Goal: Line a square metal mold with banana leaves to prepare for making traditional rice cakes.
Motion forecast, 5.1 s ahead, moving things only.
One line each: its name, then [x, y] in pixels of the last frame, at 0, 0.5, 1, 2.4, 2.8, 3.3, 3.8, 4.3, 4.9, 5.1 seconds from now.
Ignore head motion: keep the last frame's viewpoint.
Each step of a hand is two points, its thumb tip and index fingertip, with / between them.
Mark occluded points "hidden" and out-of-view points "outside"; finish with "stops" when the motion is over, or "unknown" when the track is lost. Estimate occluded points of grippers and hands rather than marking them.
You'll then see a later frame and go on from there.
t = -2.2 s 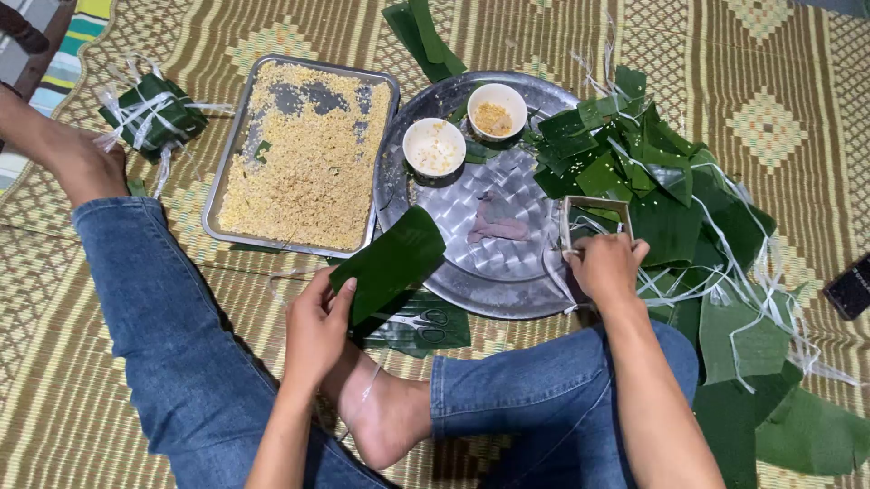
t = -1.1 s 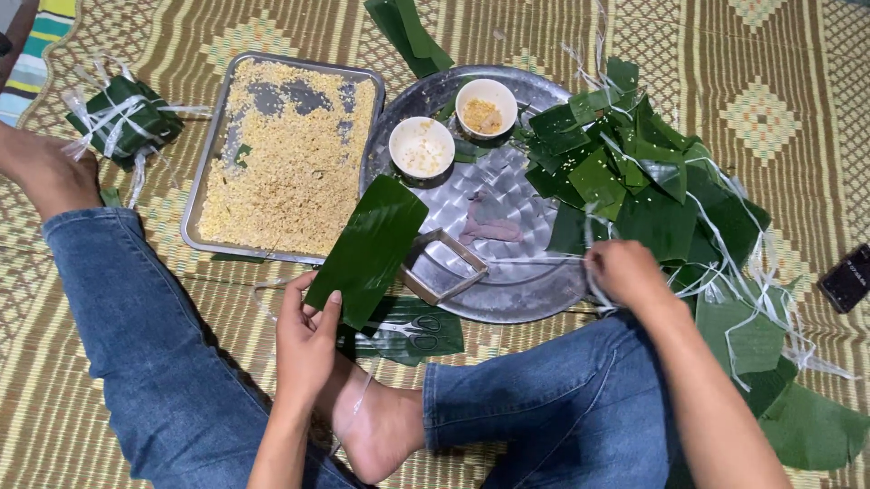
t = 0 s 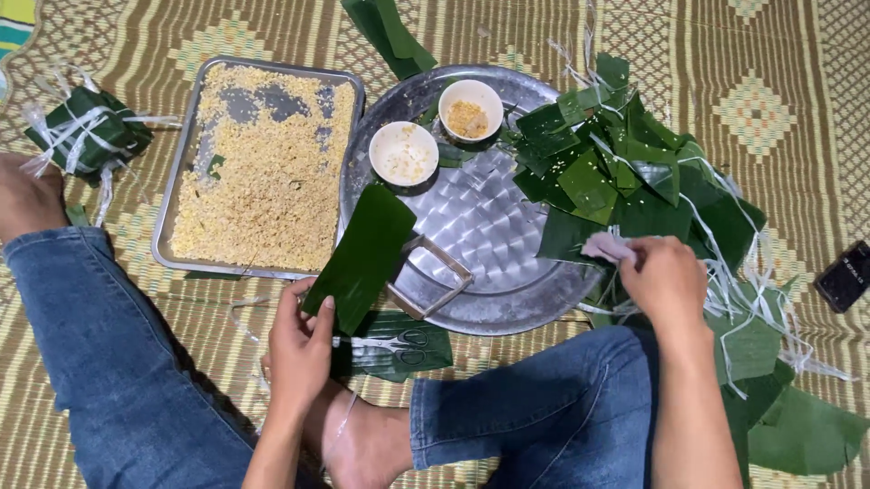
square metal mold: [428, 276] [434, 277] [470, 217] [486, 223] [490, 211] [488, 220] [493, 228] stops
dark banana leaf strip: [360, 257] [400, 238] [418, 228] [427, 210] [436, 209] [428, 218] [445, 235] stops
small pink cloth: [609, 249] [642, 285] stops
left hand: [329, 307]/[321, 283] [363, 288]/[361, 268] [357, 275]/[387, 251] [420, 226]/[445, 212] [431, 227]/[422, 201] [437, 222]/[423, 215] [445, 235]/[423, 216] [436, 233]/[420, 213] [436, 232]/[435, 211] [442, 232]/[446, 207]
right hand: [633, 261]/[635, 249] [455, 274]/[460, 254] [497, 227]/[511, 224] [526, 231]/[506, 218] [535, 226]/[523, 208] [528, 230]/[518, 217] [526, 241]/[526, 228] [535, 240]/[532, 227] [530, 234]/[532, 214] [527, 237]/[531, 218]

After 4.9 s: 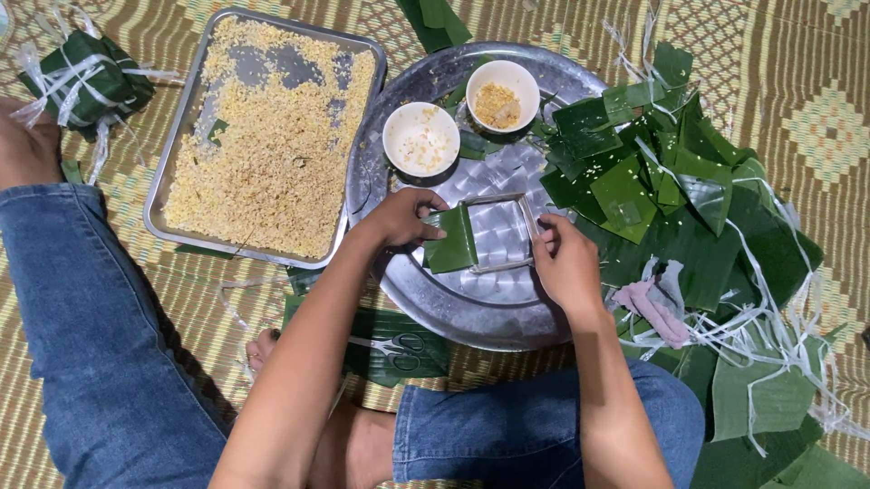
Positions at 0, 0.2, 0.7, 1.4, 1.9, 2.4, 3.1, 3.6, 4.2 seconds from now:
dark banana leaf strip: [451, 239] [448, 233] [449, 231] [444, 234] [442, 230] [449, 225] [452, 231] [442, 230] [433, 229]
dark banana leaf strip: [378, 341] [378, 341] [378, 341] [378, 341] [378, 341] [378, 341] [378, 341] [378, 341] [358, 350]
left hand: [438, 232]/[439, 208] [444, 232]/[450, 206] [434, 226]/[420, 199] [427, 252]/[411, 236] [441, 258]/[451, 230] [461, 236]/[458, 226] [447, 240]/[450, 227] [416, 233]/[424, 218] [340, 342]/[344, 307]
right hand: [538, 244]/[541, 222] [534, 246]/[540, 225] [535, 239]/[547, 218] [466, 266]/[467, 235] [456, 277]/[452, 238] [467, 282]/[472, 225] [463, 280]/[476, 222] [451, 282]/[454, 258] [427, 364]/[428, 339]

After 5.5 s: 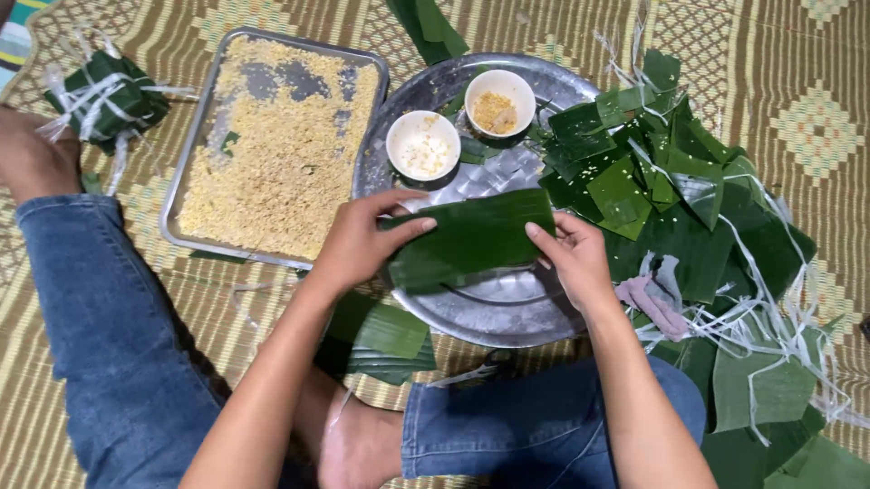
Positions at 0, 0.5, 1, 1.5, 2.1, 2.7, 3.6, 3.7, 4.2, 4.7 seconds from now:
square metal mold: hidden [505, 237] [494, 236] [487, 236] stops
dark banana leaf strip: [470, 238] [457, 228] [490, 232] [503, 226] [530, 219] [533, 231] [527, 227] [528, 225] [524, 219] [524, 219]
left hand: [429, 227]/[429, 198] [418, 227]/[420, 216] [461, 229]/[456, 221] [480, 225]/[466, 210] [539, 235]/[523, 234] [505, 274]/[513, 238] [474, 247]/[475, 214] [460, 235]/[464, 210] [433, 230]/[422, 212] [422, 234]/[413, 219]
right hand: [532, 230]/[532, 218] [529, 249]/[540, 230] [528, 253]/[528, 231] [516, 257]/[516, 234] [545, 243]/[532, 250] [543, 242]/[560, 218] [527, 238]/[533, 222] [523, 236]/[527, 224] [462, 240]/[486, 214] [470, 238]/[485, 206]

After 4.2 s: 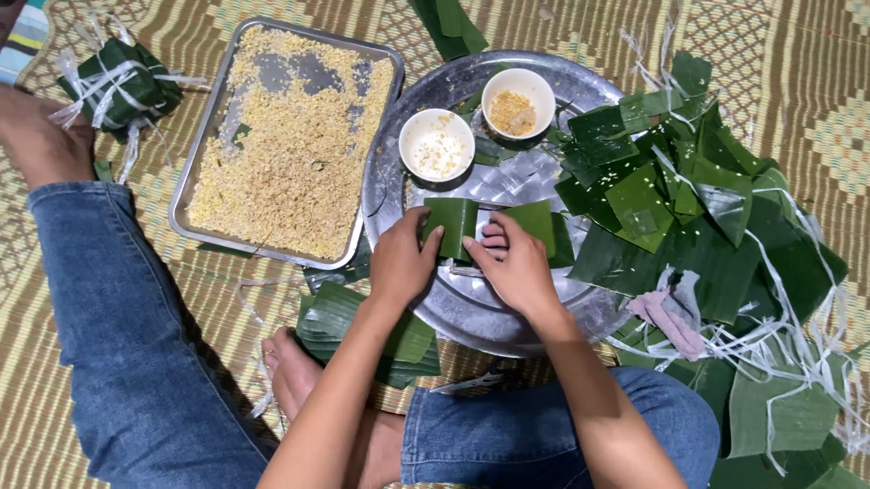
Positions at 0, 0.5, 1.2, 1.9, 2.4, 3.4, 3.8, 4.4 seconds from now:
square metal mold: [478, 240] [478, 240] [478, 240] [478, 240] [478, 240] [510, 226] stops
dark banana leaf strip: [449, 225] [454, 221] [465, 232] [462, 232] [455, 232] stops
dark banana leaf strip: [533, 228] [533, 228] [549, 218] [549, 221] [548, 223] [555, 226] [547, 229] [536, 232]
left hand: [439, 234]/[428, 215] [427, 237]/[419, 221] [453, 250]/[445, 247] [447, 246]/[442, 252] [430, 244]/[423, 250] [531, 255]/[521, 237] [528, 246]/[515, 227] [514, 237]/[505, 212]
right hand: [467, 245]/[492, 219] [475, 243]/[492, 211] [519, 237]/[517, 212] [539, 247]/[540, 224] [537, 249]/[546, 225] [576, 247]/[598, 224] [578, 241]/[579, 231] [562, 249]/[566, 238]

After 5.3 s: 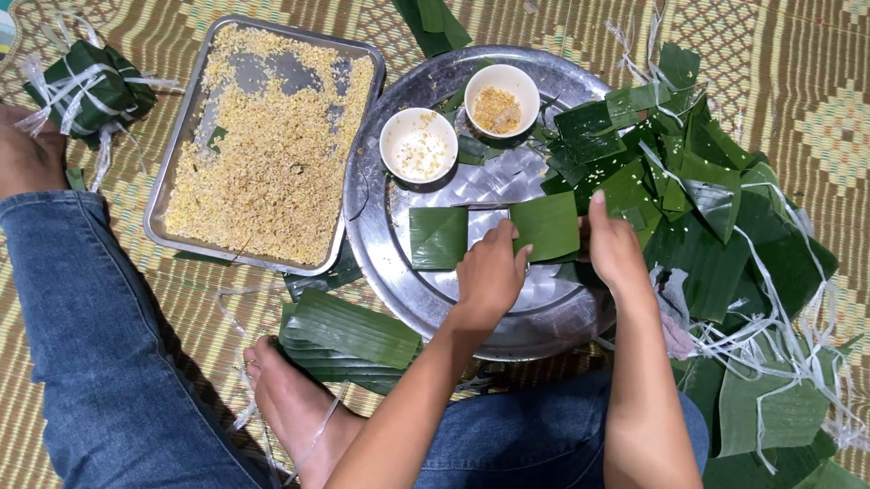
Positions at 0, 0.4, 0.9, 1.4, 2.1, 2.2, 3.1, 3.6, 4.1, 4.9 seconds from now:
square metal mold: [492, 232] [494, 237] [503, 245] [492, 247] [492, 247] [492, 247] [472, 255] [470, 274] stops
dark banana leaf strip: [545, 225] [555, 234] [549, 239] [547, 236] [548, 232] [543, 226] [526, 239] [513, 231] [542, 231] [547, 229]
light green banana leaf strip: [353, 329] [353, 329] [353, 329] [353, 329] [353, 329] [353, 329] [361, 339] [332, 333] [290, 291] [278, 298]
left hand: [527, 250]/[514, 239] [516, 247]/[509, 227] [497, 242]/[492, 216] [429, 248]/[434, 227] [397, 269]/[396, 247] [368, 278]/[365, 257] [328, 316]/[316, 304] [295, 310]/[297, 292] [242, 280]/[239, 261] [372, 338]/[374, 301]
right hand: [599, 194]/[575, 231] [567, 240]/[580, 233] [564, 249]/[584, 230] [564, 240]/[566, 231] [534, 248]/[531, 230] [503, 272]/[495, 260] [453, 264]/[481, 218] [520, 242]/[530, 211] [577, 251]/[573, 240] [549, 241]/[567, 241]

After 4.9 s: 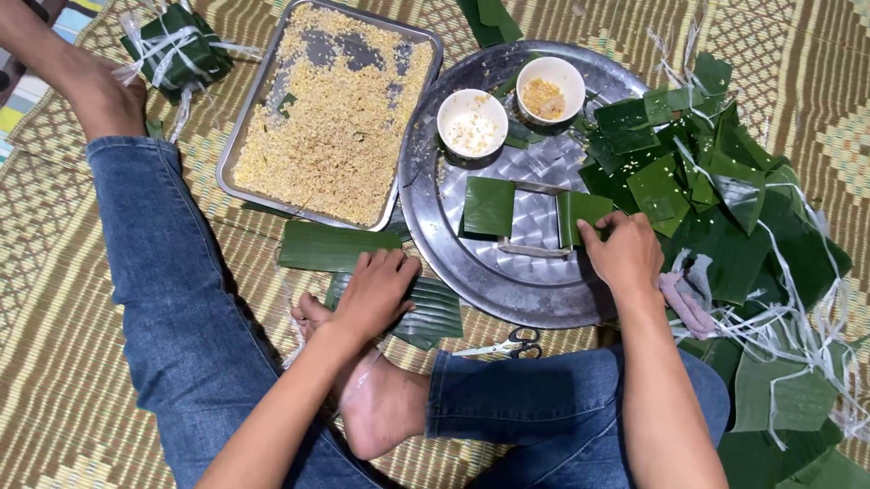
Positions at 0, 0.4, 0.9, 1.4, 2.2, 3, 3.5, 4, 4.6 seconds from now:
dark banana leaf strip: [583, 217] [587, 217] [587, 218] [597, 210] [575, 210] [575, 210] [569, 207] [565, 207] [594, 207]
dark banana leaf strip: [402, 310] [404, 312] [410, 313] [575, 154] [563, 180] [557, 181] [557, 179] [558, 178] [562, 190]
left hand: [407, 305]/[413, 270] [415, 331]/[412, 275] [414, 311]/[418, 294] [511, 166]/[519, 104] [516, 189]/[539, 157] [515, 169]/[554, 145] [526, 174]/[546, 144] [525, 180]/[537, 153] [537, 187]/[559, 185]
right hand: [585, 229]/[600, 231] [588, 228]/[599, 229] [590, 233]/[595, 221] [578, 241]/[575, 226] [556, 259]/[552, 254] [568, 251]/[565, 244] [550, 224]/[575, 212] [547, 230]/[581, 180] [548, 256]/[543, 249]

